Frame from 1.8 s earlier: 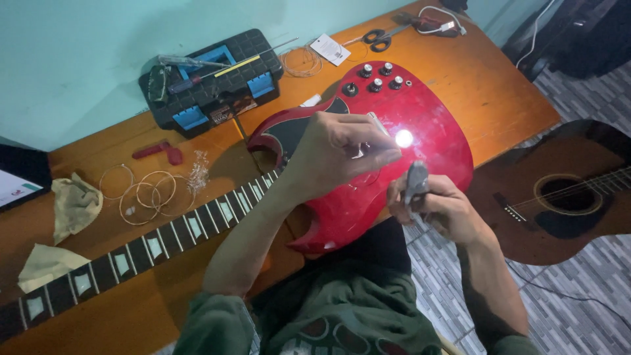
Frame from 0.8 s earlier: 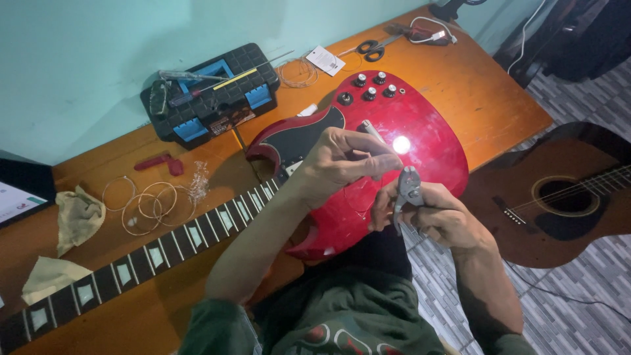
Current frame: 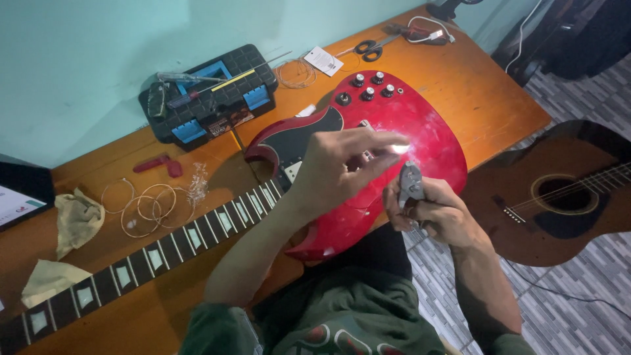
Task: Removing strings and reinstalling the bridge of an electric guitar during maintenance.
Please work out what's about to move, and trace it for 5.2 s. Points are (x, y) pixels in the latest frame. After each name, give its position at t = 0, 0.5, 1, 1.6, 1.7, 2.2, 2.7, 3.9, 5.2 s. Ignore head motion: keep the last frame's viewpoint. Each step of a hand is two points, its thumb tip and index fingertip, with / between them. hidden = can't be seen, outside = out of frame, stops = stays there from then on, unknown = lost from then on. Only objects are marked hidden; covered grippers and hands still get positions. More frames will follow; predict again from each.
metal pliers: (410, 189) (412, 186) (415, 187) (397, 189) (402, 186) (418, 173) (407, 183) (413, 192) (424, 191)
short piece of guitar string: (381, 193) (380, 192) (386, 184) (380, 168) (379, 170) (375, 183) (374, 195) (379, 201) (394, 206)
left hand: (395, 158)/(404, 143) (396, 165)/(412, 160) (396, 175)/(403, 171) (390, 154)/(394, 152) (387, 163)/(393, 161) (386, 168)/(394, 169) (386, 170)/(395, 167) (396, 174)/(397, 178) (412, 173)/(417, 165)
right hand: (397, 213)/(383, 203) (394, 205)/(395, 216) (392, 178)/(404, 202) (379, 202)/(382, 207) (378, 198)/(375, 203) (401, 170)/(393, 152) (386, 193)/(375, 191) (390, 207)/(384, 214) (409, 198)/(409, 226)

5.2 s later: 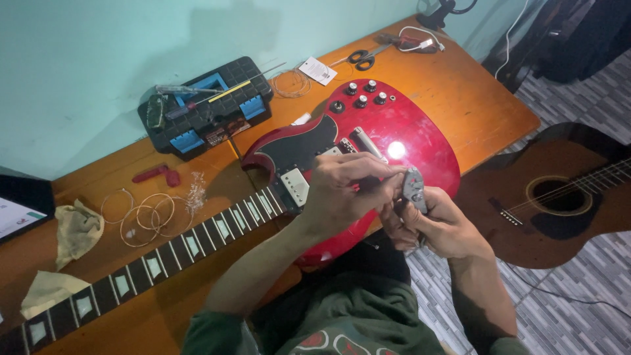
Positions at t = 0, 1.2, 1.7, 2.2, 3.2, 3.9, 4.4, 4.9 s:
metal pliers: (414, 194) (406, 196) (414, 205) (414, 190) (418, 203) stops
left hand: (402, 177)/(406, 169) (381, 170)/(394, 173) (388, 177)/(401, 182) (390, 172)/(402, 173) (403, 173)/(407, 167) (406, 176)/(407, 174) stops
right hand: (400, 202)/(401, 228) (388, 210)/(391, 219) (397, 220)/(399, 240) (395, 204)/(396, 204) (410, 217)/(388, 223) (407, 224)/(382, 231) (411, 225)/(382, 241) (399, 232)/(407, 248)

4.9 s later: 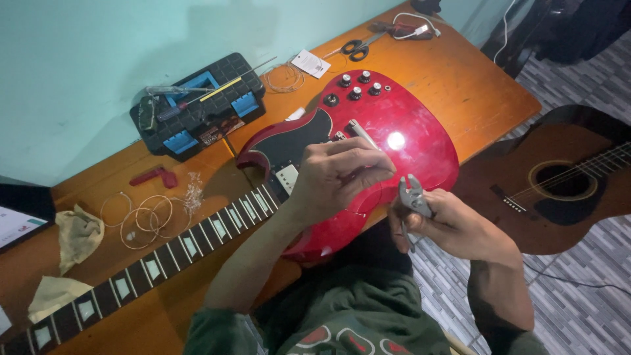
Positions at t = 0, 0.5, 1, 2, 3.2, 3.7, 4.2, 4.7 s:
metal pliers: (412, 200) (412, 197) (411, 194) (412, 191) (405, 188) (413, 189) (411, 191) (417, 212)
left hand: (394, 171)/(396, 166) (395, 172)/(397, 165) (394, 173)/(397, 170) (394, 170)/(396, 164) (375, 175)/(386, 168) (382, 173)/(394, 165) (386, 164)/(394, 152) (403, 177)/(400, 174)
right hand: (392, 227)/(402, 242) (396, 219)/(397, 233) (394, 218)/(394, 226) (394, 218)/(393, 215) (390, 199)/(399, 207) (388, 201)/(398, 209) (395, 216)/(379, 204) (410, 235)/(384, 244)

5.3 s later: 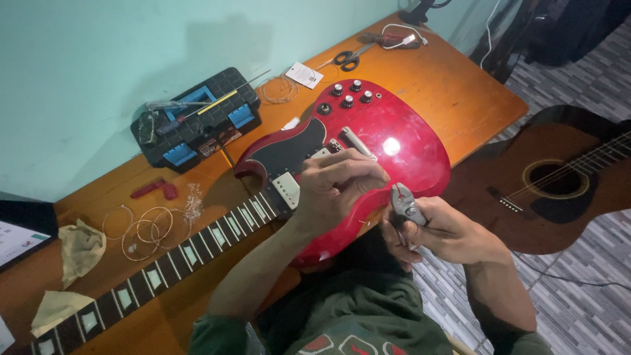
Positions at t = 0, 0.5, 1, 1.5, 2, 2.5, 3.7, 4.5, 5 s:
metal pliers: (405, 207) (406, 206) (410, 206) (404, 210) (401, 216) (407, 205) (421, 193) (416, 213) (412, 212)
short piece of guitar string: (370, 204) (370, 205) hidden hidden hidden hidden hidden hidden (388, 203)
left hand: (387, 180)/(389, 175) (385, 179)/(388, 177) (391, 184)/(396, 182) (385, 188)/(392, 187) (384, 190)/(390, 195) (387, 182)/(393, 182) (395, 187)/(405, 172) (380, 184)/(387, 204) (391, 194)/(397, 198)
right hand: (397, 230)/(398, 251) (401, 223)/(396, 246) (399, 223)/(405, 244) (394, 228)/(401, 250) (392, 235)/(397, 253) (397, 223)/(401, 243) (405, 213)/(401, 213) (415, 230)/(394, 213) (403, 228)/(392, 216)

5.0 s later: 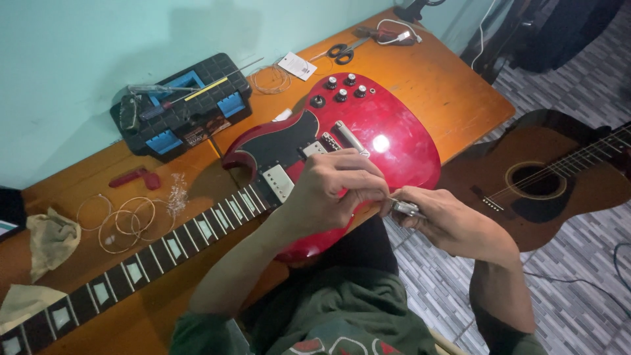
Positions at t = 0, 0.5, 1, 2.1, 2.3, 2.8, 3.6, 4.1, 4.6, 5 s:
metal pliers: (408, 209) (408, 206) (409, 205) (400, 192) (405, 190) (449, 178) (408, 210) (407, 208) (411, 202) (404, 206)
short piece of guitar string: (385, 199) hidden hidden hidden hidden (380, 190) (356, 221) (359, 218) (362, 211) (373, 207)
left hand: (389, 190)/(396, 194) (389, 195)/(394, 201) (387, 197)/(392, 199) (396, 191)/(386, 181) (390, 187)/(395, 176) (365, 177)/(373, 182) (382, 187)/(387, 194) (380, 185)/(387, 189) (379, 179)/(385, 183) (375, 194)/(374, 195)
right hand: (399, 225)/(387, 213) (401, 221)/(396, 209) (409, 214)/(401, 201) (406, 209)/(391, 187) (410, 206)/(395, 185) (437, 184)/(436, 153) (401, 229)/(378, 226) (398, 230)/(377, 230) (398, 222)/(397, 231) (392, 224)/(406, 234)

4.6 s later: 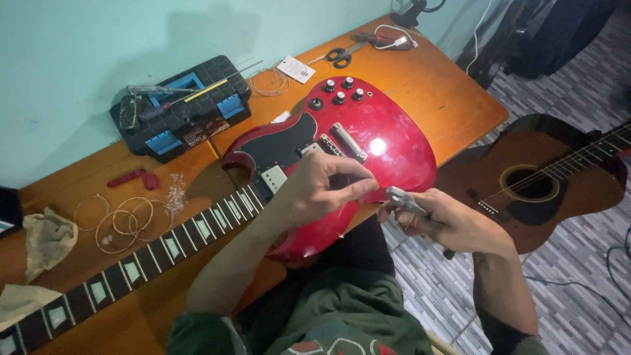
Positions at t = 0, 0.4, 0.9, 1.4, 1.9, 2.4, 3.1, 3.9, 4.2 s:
metal pliers: (405, 201) (399, 206) (409, 202) (410, 203) (408, 208) (409, 216) (405, 220) (408, 214) (409, 213)
short piece of guitar string: (357, 209) (368, 205) (380, 201) (382, 202) (383, 205) (384, 208) (382, 214) (383, 205) (384, 206)
left hand: (374, 178)/(379, 183) (370, 194)/(369, 195) (383, 187)/(386, 184) (380, 190)/(386, 187) (384, 186)/(390, 183) (375, 214)/(383, 212) (376, 207)/(385, 210) (383, 202)/(382, 206) (385, 215)/(386, 209)
right hand: (392, 220)/(391, 229) (387, 223)/(401, 233) (395, 219)/(403, 234) (396, 220)/(406, 234) (396, 219)/(384, 213) (403, 232)/(381, 219) (402, 237)/(372, 223) (414, 231)/(382, 219) (420, 226)/(388, 204)

